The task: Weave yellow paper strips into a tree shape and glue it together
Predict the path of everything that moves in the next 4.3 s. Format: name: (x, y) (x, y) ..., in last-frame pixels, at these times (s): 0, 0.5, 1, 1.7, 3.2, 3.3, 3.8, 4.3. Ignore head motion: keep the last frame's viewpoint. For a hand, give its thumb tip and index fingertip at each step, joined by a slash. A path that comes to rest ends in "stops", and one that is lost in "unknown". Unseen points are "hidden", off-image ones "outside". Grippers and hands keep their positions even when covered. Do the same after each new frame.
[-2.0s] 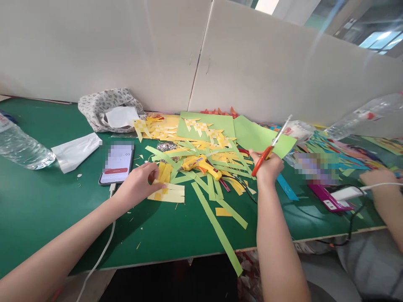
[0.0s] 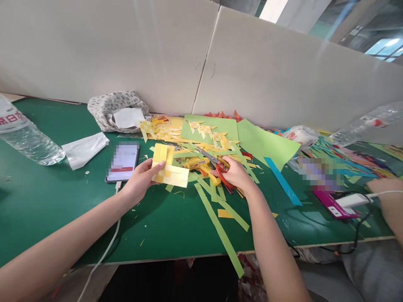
woven yellow paper strips: (166, 169) (158, 165) (155, 164) (167, 170) (176, 169) stops
scissors with red and yellow handles: (216, 164) (219, 165) (213, 168) (231, 151) (196, 174) stops
yellow hot glue gun: (206, 171) (204, 168) (198, 167) (230, 154) (231, 159) stops
left hand: (164, 162)/(165, 164) (160, 160)/(157, 159) (158, 159)/(152, 155) (172, 169)/(168, 161) (180, 167)/(179, 166) (180, 168)/(180, 166) (180, 168)/(180, 166) (178, 168)/(177, 167)
right hand: (212, 173)/(218, 164) (213, 173)/(222, 169) (213, 172)/(218, 167) (219, 157)/(229, 157) (190, 181)/(201, 173) (190, 182)/(201, 175) (191, 184)/(203, 178) (191, 185)/(204, 180)

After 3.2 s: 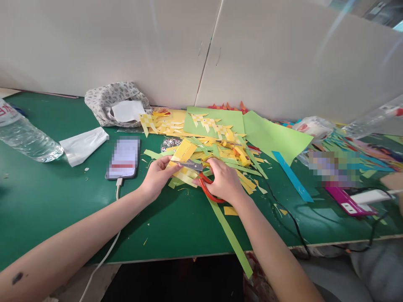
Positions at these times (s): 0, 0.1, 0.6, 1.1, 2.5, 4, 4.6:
woven yellow paper strips: (179, 165) (179, 166) (181, 165) (181, 167) (181, 166) (161, 154) (164, 153)
scissors with red and yellow handles: (201, 171) (200, 172) (202, 173) (203, 173) (213, 162) (199, 168) (199, 169)
left hand: (184, 164)/(183, 162) (184, 165)/(183, 163) (184, 165)/(184, 162) (182, 164)/(180, 163) (179, 160)/(176, 162) (171, 154)/(170, 149) (174, 155)/(172, 152)
right hand: (195, 178)/(205, 169) (195, 179)/(206, 171) (195, 180)/(208, 175) (196, 181)/(210, 177) (203, 167)/(213, 171) (194, 175)/(205, 165) (193, 175)/(205, 168)

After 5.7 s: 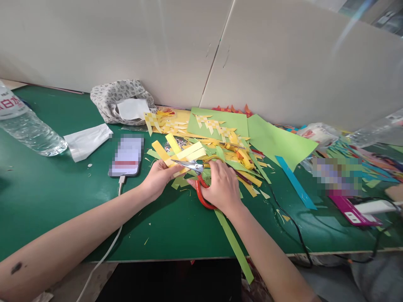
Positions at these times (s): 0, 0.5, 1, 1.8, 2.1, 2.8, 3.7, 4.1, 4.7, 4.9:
woven yellow paper strips: (178, 157) (177, 158) (179, 159) (178, 159) (182, 159) (177, 157) (167, 153) (170, 152) (171, 152) (178, 158)
scissors with red and yellow handles: (200, 170) (200, 172) (201, 173) (202, 173) (204, 170) (212, 156) (220, 151) (220, 154) (219, 156) (212, 158)
left hand: (186, 165)/(187, 159) (187, 166)/(189, 161) (187, 166)/(190, 160) (189, 165)/(191, 162) (184, 159)/(184, 157) (181, 159)/(172, 155) (176, 153)/(169, 149) (177, 153)/(177, 152) (178, 153)/(179, 152) (186, 162)/(185, 159)
right hand: (191, 178)/(206, 165) (191, 180)/(205, 166) (191, 182)/(207, 176) (194, 181)/(210, 178) (195, 180)/(212, 178) (201, 161)/(213, 162) (210, 160)/(225, 155) (214, 160)/(226, 153) (214, 160)/(226, 154) (209, 165)/(219, 156)

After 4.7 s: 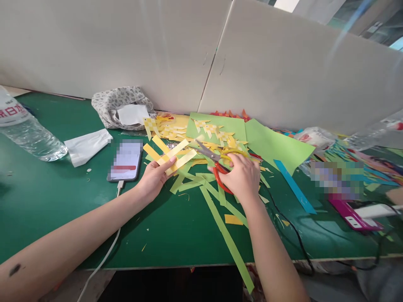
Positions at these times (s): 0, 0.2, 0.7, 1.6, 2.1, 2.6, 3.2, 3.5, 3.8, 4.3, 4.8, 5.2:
woven yellow paper strips: (169, 157) (176, 162) (181, 167) (162, 155) (169, 157) stops
scissors with red and yellow handles: (217, 160) (209, 162) (206, 168) (202, 168) (199, 169) (198, 171) (198, 171) (198, 171) (198, 171) (198, 171) (199, 171) (212, 162)
left hand: (176, 158)/(177, 157) (183, 166)/(183, 164) (189, 178)/(188, 176) (173, 156)/(168, 155) (181, 164)/(180, 158) (180, 165)/(182, 159) (181, 165)/(184, 161) (181, 165)/(184, 161) (180, 164)/(183, 160) (181, 164)/(184, 159) (179, 162)/(181, 158) (177, 159)/(178, 158)
right hand: (212, 164)/(224, 157) (207, 169)/(217, 160) (207, 173)/(209, 163) (200, 174)/(207, 163) (196, 176)/(204, 165) (193, 177)/(202, 168) (192, 180)/(206, 175) (193, 180)/(205, 175) (193, 180)/(205, 175) (193, 180)/(204, 175) (192, 179)/(204, 174) (201, 170)/(215, 171)

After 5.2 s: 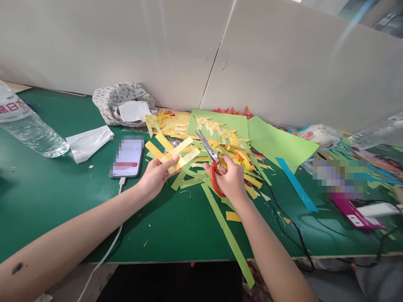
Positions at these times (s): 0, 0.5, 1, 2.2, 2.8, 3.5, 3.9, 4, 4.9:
woven yellow paper strips: (172, 155) (185, 160) (192, 166) (227, 159) (197, 183) (199, 176) (212, 174) (205, 183) (184, 161)
scissors with red and yellow handles: (214, 159) (213, 160) (223, 157) (261, 156) (221, 158) (225, 155) (243, 151) (232, 153) (199, 167)
left hand: (178, 156)/(179, 155) (184, 160)/(189, 164) (163, 145)/(164, 147) (160, 253)/(156, 271) (188, 167)/(188, 158) (162, 145)/(164, 139) (186, 168)/(186, 153) (189, 168)/(192, 163) (180, 158)/(179, 160)
right hand: (203, 167)/(217, 168) (195, 171)/(207, 167) (206, 169)/(214, 166) (236, 161)/(247, 162) (207, 181)/(213, 171) (211, 172)/(216, 165) (224, 170)/(229, 164) (217, 176)/(221, 168) (194, 175)/(206, 169)

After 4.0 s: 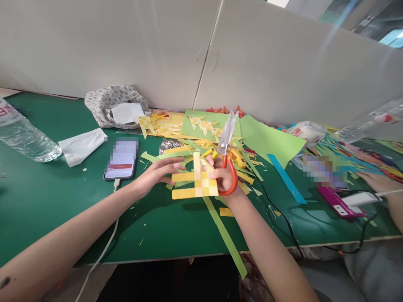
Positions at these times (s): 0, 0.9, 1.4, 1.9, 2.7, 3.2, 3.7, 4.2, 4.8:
woven yellow paper strips: (198, 180) (178, 160) (176, 164) stops
scissors with red and yellow handles: (223, 151) (193, 166) stops
left hand: (182, 167)/(185, 162) (174, 157)/(172, 160) (175, 160)/(175, 161) (176, 162)/(176, 162) (175, 162)/(176, 163) (175, 163)/(175, 165) (176, 163)/(174, 165) (175, 164)/(172, 168) (174, 158)/(174, 157)
right hand: (210, 173)/(213, 165) (188, 173)/(199, 167) (191, 173)/(200, 168) (192, 173)/(201, 168) stops

